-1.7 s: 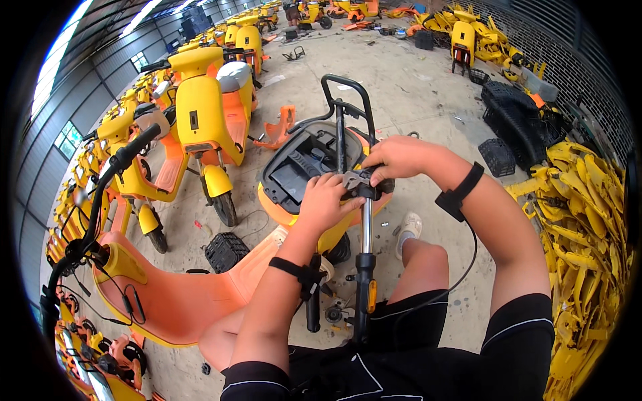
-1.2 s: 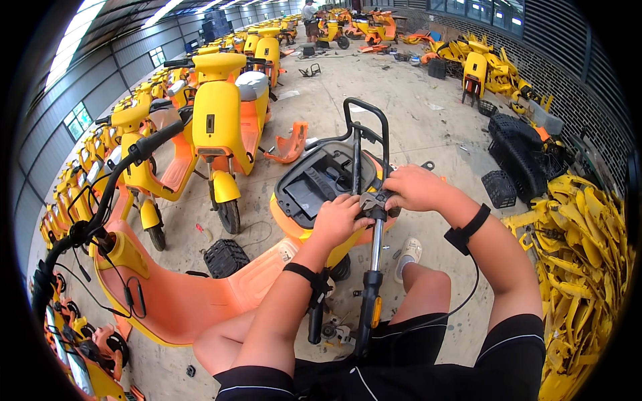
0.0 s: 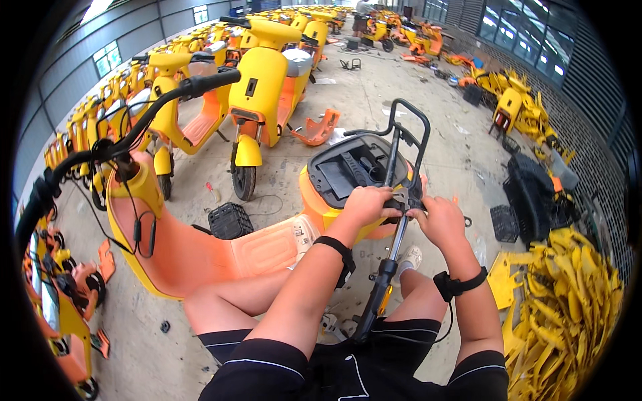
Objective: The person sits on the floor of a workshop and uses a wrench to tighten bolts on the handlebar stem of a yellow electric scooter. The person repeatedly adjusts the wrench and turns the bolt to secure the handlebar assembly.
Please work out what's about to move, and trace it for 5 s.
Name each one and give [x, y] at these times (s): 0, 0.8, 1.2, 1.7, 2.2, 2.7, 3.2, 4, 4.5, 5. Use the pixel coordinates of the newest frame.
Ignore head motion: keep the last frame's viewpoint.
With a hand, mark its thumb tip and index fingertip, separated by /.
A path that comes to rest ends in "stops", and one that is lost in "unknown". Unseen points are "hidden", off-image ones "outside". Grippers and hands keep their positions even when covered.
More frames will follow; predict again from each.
left hand: [400, 216]/[389, 199] [393, 209]/[385, 195] [392, 210]/[384, 195] [383, 204]/[377, 181] [339, 205]/[347, 183] [346, 186]/[351, 172] [386, 171]/[390, 166] [371, 171]/[382, 160] [364, 163]/[374, 153] [366, 176]/[378, 166]
right hand: [411, 214]/[428, 211] [408, 212]/[427, 204] [404, 213]/[425, 213] [400, 207]/[420, 210] [402, 210]/[422, 216] [400, 210]/[420, 214] [397, 213]/[417, 216] stops

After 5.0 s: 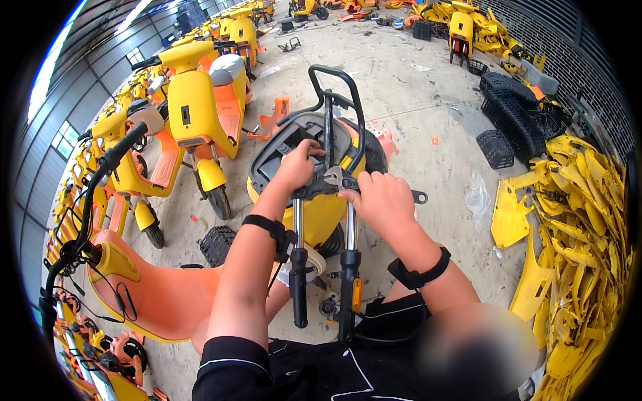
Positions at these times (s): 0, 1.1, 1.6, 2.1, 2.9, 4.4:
left hand: [306, 162]/[317, 145] [317, 159]/[315, 155] [243, 197]/[241, 191] [250, 241]/[256, 233] [237, 256]/[245, 257] [204, 240]/[197, 239]
right hand: [342, 195]/[368, 190] [342, 195]/[367, 190] [346, 192]/[372, 188] [351, 181]/[373, 175] [351, 185]/[376, 181] [351, 190]/[375, 188]

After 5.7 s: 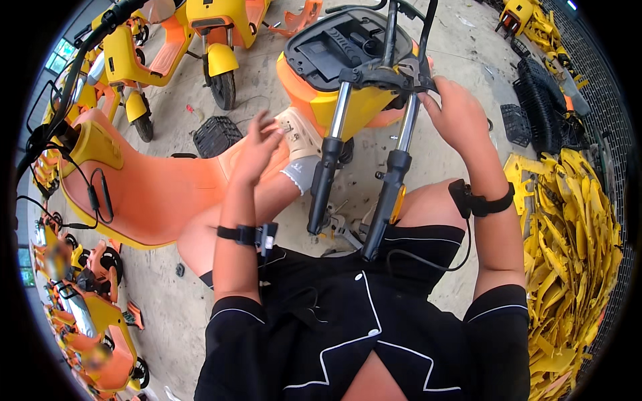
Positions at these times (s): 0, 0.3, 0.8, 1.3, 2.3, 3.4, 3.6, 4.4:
left hand: [279, 130]/[267, 112] [327, 182]/[318, 163] [332, 184]/[329, 193] [334, 185]/[330, 192] [333, 187]/[329, 183] [400, 81]/[394, 60] [403, 82]/[396, 58] [400, 80]/[400, 66]

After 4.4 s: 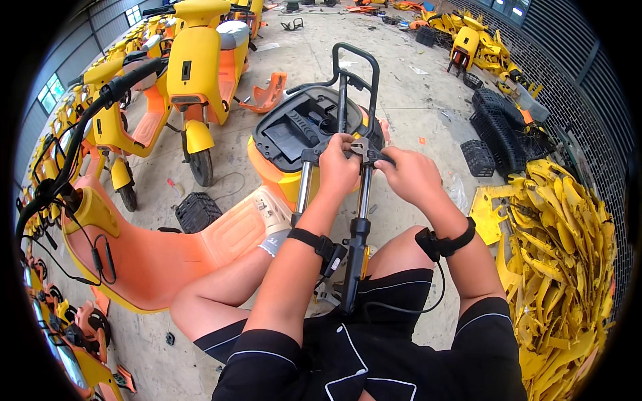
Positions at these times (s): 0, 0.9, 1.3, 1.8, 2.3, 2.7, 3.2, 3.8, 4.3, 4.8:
adjustable wrench with black handle: [395, 162] [406, 136] [406, 146] [391, 130] [381, 118] [383, 123] [389, 132] [390, 139] stops
right hand: [379, 164]/[389, 162] [396, 142]/[397, 134] [400, 152]/[398, 145] [389, 141]/[385, 132] [374, 125]/[374, 123] [371, 129]/[375, 126] [376, 149]/[382, 133] [373, 148]/[384, 137] [374, 147]/[386, 139] [373, 149]/[388, 141]

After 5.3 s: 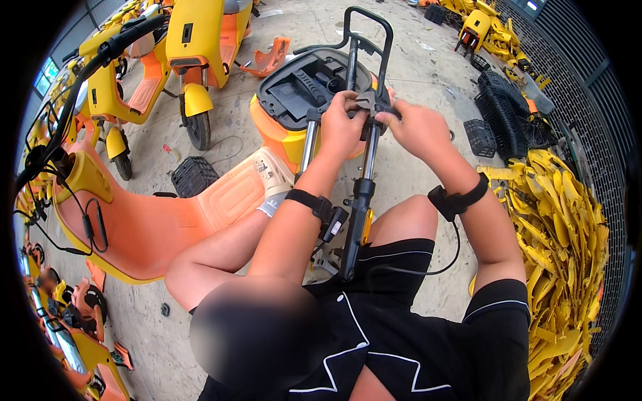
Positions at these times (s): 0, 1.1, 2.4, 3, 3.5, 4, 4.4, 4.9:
adjustable wrench with black handle: [401, 117] [397, 87] [390, 90] [403, 99] [401, 97] [404, 95] [405, 98] [407, 107]
left hand: [366, 111]/[355, 97] [368, 112]/[358, 93] [364, 115]/[360, 99] [364, 114]/[361, 100] [276, 181]/[272, 176] [314, 212]/[307, 216] stops
right hand: [382, 115]/[401, 118] [389, 97]/[392, 93] [373, 104]/[395, 102] [391, 114]/[395, 99] [397, 102]/[398, 99] [396, 101]/[400, 100] [398, 105]/[400, 102] [396, 107]/[402, 108]

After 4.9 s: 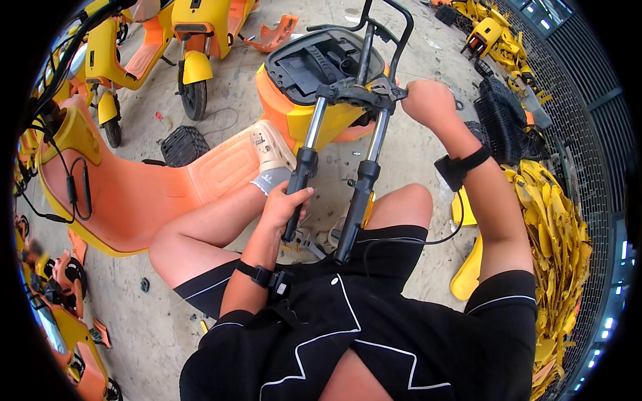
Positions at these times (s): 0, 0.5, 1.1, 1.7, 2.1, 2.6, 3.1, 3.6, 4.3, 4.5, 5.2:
adjustable wrench with black handle: [419, 97] [414, 111] [421, 109] [419, 113] [415, 119] [406, 124] [395, 127] [379, 127] [391, 133] [400, 133] [426, 137]
left hand: [312, 190]/[305, 192] [312, 187]/[305, 190] [312, 191]/[306, 192] [314, 191]/[306, 193] [314, 190]/[307, 191] [314, 190]/[307, 191] [313, 190]/[305, 192] [313, 189]/[306, 191] [292, 183]/[287, 177] [257, 159]/[253, 151] [380, 94]/[377, 85]
right hand: [409, 96]/[414, 98] [407, 108]/[412, 111] [419, 117]/[424, 115] [421, 107]/[428, 125] [417, 112]/[421, 131] [408, 117]/[407, 138] [397, 122]/[392, 140] [382, 120]/[373, 137] [391, 123]/[382, 141] [399, 120]/[392, 138] [427, 138]/[418, 149]

